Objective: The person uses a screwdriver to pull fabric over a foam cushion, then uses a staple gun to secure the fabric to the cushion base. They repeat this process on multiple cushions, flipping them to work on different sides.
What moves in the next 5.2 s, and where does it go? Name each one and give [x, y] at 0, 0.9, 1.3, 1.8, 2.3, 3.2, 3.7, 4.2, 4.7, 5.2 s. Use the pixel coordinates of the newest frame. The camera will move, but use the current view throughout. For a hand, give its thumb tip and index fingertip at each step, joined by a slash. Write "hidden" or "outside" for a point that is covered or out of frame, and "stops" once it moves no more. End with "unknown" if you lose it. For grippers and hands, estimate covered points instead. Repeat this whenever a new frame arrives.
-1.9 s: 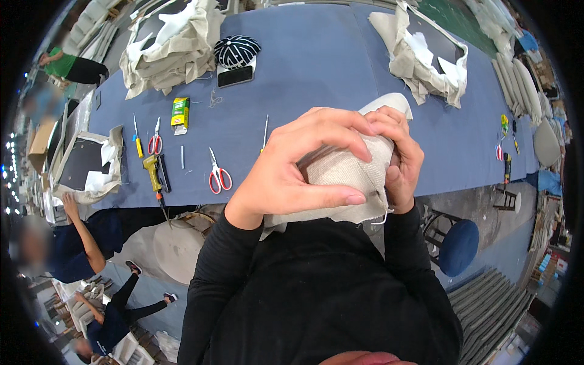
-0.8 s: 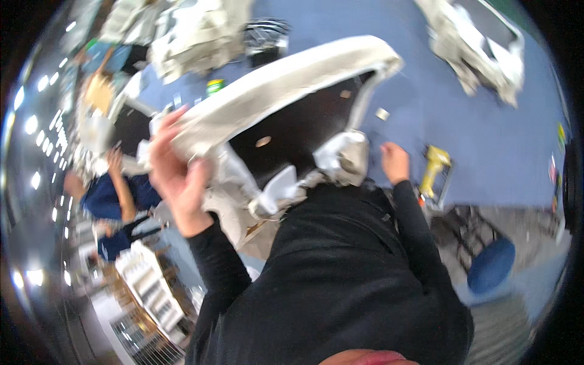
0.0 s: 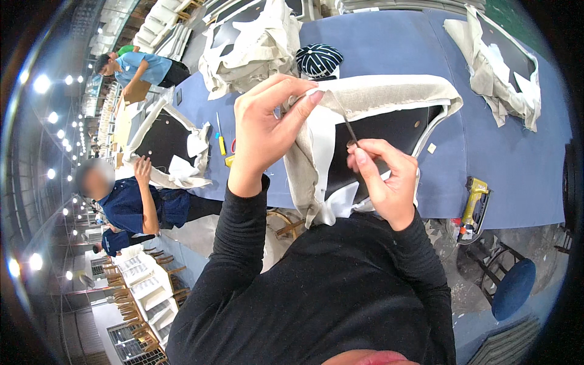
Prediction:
beige fabric-covered seat cushion: [365, 141] [310, 189] [407, 194] [344, 199] [365, 209] [374, 161] [385, 162] [394, 195] [399, 203] [396, 208]
yellow-handled screwdriver: [347, 155] [347, 155] [347, 155] [355, 162] [455, 129] [383, 175] [371, 175] [426, 280] [444, 292] [446, 301]
thin dark metal rod: [350, 130] [490, 224] hidden hidden hidden [433, 175] [433, 175] hidden hidden hidden
left hand: [313, 97]/[309, 94] [407, 170]/[391, 168] [359, 182]/[370, 162] [353, 172]/[349, 162] [417, 161]/[426, 128] [324, 95]/[325, 100] [341, 133]/[343, 111] [371, 250]/[393, 170] [387, 258]/[407, 186] [388, 266]/[407, 197]
right hand: [358, 151]/[354, 147] [508, 222]/[491, 220] [520, 165]/[516, 164] [396, 168]/[395, 140] [426, 127]/[422, 97] [389, 202]/[393, 186] [376, 199]/[379, 184] [420, 278]/[427, 266] [438, 293]/[445, 281] [438, 300]/[446, 286]

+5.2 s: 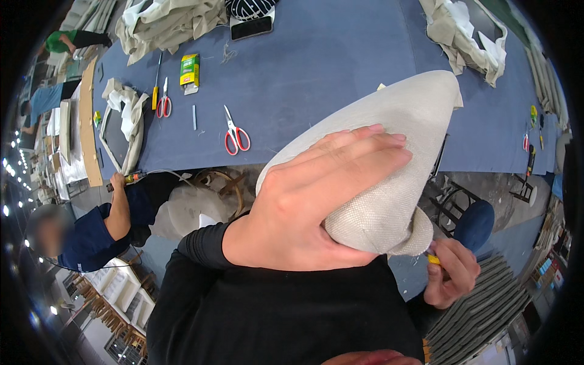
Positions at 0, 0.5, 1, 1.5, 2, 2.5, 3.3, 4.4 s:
beige fabric-covered seat cushion: [379, 164] [383, 166] [383, 167] [381, 177] [396, 171] [401, 155] [345, 141] [367, 77]
yellow-handled screwdriver: [432, 258] [443, 254] [442, 259] [445, 256] [466, 169] [462, 126] [395, 131] [389, 110]
left hand: [373, 236]/[395, 151] [377, 239]/[401, 157] [380, 244]/[400, 158] [383, 251]/[400, 178] [356, 264]/[408, 213] [353, 226]/[422, 176] [283, 137]/[286, 129] [320, 75]/[317, 55]
right hand: [426, 260]/[431, 243] [441, 260]/[446, 237] [439, 261]/[442, 239] [441, 258]/[444, 237] [478, 177]/[465, 163] [471, 143]/[457, 128] [436, 108]/[421, 83] [427, 122]/[416, 126]

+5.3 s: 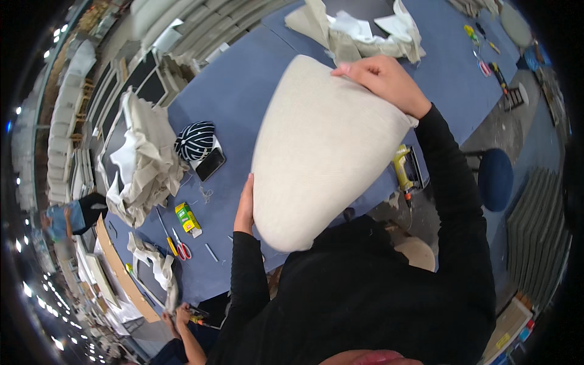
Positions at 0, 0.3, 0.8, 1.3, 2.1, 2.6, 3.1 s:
beige fabric-covered seat cushion: [319, 151] [280, 209] [253, 231] [287, 259] [295, 205] [295, 204] [285, 175]
left hand: [251, 175]/[264, 174] [247, 213]/[255, 186] [261, 231]/[196, 225] [201, 319]/[193, 276] [250, 251]/[254, 246] [245, 248]/[253, 244] [254, 185]/[277, 174]
right hand: [343, 77]/[336, 75] [284, 91]/[268, 117] [247, 132]/[244, 147] [360, 187]/[347, 185] [372, 177]/[361, 178] [353, 170]/[346, 179] [288, 227]/[285, 171]

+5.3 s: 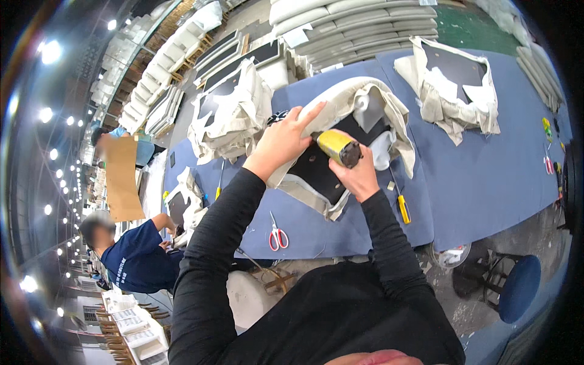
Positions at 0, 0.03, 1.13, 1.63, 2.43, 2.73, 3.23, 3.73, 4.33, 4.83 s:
beige fabric-covered seat cushion: [342, 146] [342, 145] [340, 149] [332, 150] [330, 149] [328, 149] [326, 154] stops
yellow pneumatic staple gun: [338, 149] [337, 149] [326, 165] [319, 172] [323, 178] [320, 179] [330, 191] [314, 197] [314, 202] [305, 206]
left hand: [307, 140]/[322, 102] [306, 141]/[322, 102] [295, 155]/[316, 117] [276, 137]/[279, 128] [290, 165]/[305, 129] [292, 176]/[309, 131] [288, 175]/[296, 140] [284, 182]/[298, 142] [276, 185]/[293, 145] [278, 190]/[295, 146]
right hand: [333, 159]/[332, 134] [333, 160]/[331, 136] [323, 178]/[320, 152] [316, 186]/[313, 159] [315, 194]/[316, 167] [315, 197]/[315, 174] [320, 204]/[320, 172] [306, 209]/[302, 177] [304, 215]/[301, 183] [297, 218]/[294, 186]

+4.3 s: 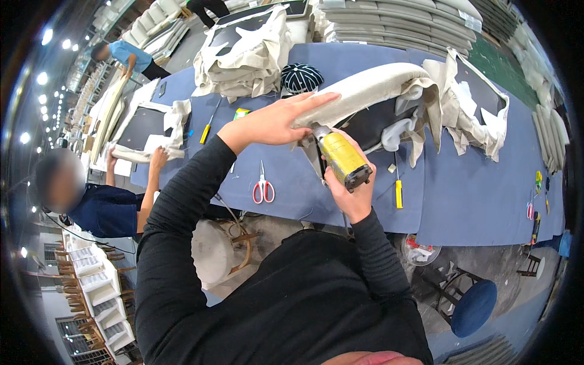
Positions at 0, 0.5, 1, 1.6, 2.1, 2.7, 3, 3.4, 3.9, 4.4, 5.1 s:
beige fabric-covered seat cushion: [365, 116] [369, 116] [354, 114] [414, 184] [410, 189] [413, 189] [411, 188] [404, 190] [397, 189] [425, 147] [368, 144]
yellow pneumatic staple gun: [342, 159] [332, 161] [374, 166] hidden hidden hidden hidden hidden hidden [431, 202] [431, 187]
left hand: [302, 129]/[337, 94] [301, 136]/[340, 95] [302, 129]/[306, 83] [359, 197]/[362, 163] [368, 209]/[375, 174] [367, 207]/[375, 173] [370, 207]/[374, 175] [343, 162]/[354, 168] [359, 145]/[360, 138] [354, 136]/[388, 91] [392, 130]/[396, 91]
right hand: [328, 170]/[334, 135] [319, 171]/[326, 136] [365, 175]/[372, 145] [468, 185]/[469, 175] [451, 236]/[439, 225] [445, 252]/[431, 239] [458, 195]/[453, 191] [450, 231]/[444, 231] [453, 237]/[442, 233] [405, 188]/[392, 184] [426, 185]/[437, 179]

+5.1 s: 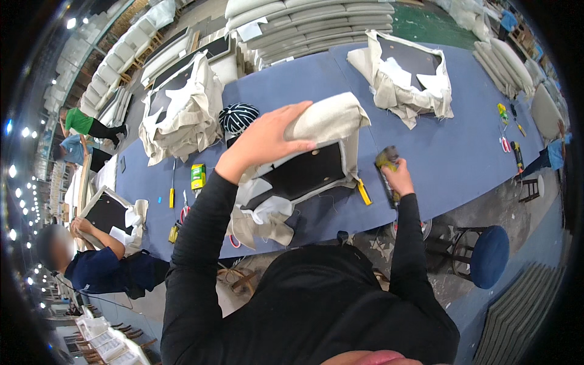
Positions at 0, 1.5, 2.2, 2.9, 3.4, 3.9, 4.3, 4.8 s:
yellow pneumatic staple gun: [391, 171] [364, 136] [369, 135] [369, 144] [367, 144] [366, 146] [365, 145] [358, 148]
left hand: [313, 142]/[307, 103] [332, 110]/[343, 88] [332, 114]/[350, 90] [337, 105]/[332, 87] [332, 119]/[344, 88] [327, 99]/[324, 93] [331, 122]/[347, 96] [326, 125]/[348, 97]
right hand: [385, 171]/[394, 161] [350, 143]/[362, 116] [350, 139]/[360, 119] [353, 147]/[363, 125] [351, 147]/[359, 126] [349, 149]/[357, 127] [349, 148]/[357, 129] [344, 153]/[351, 133]

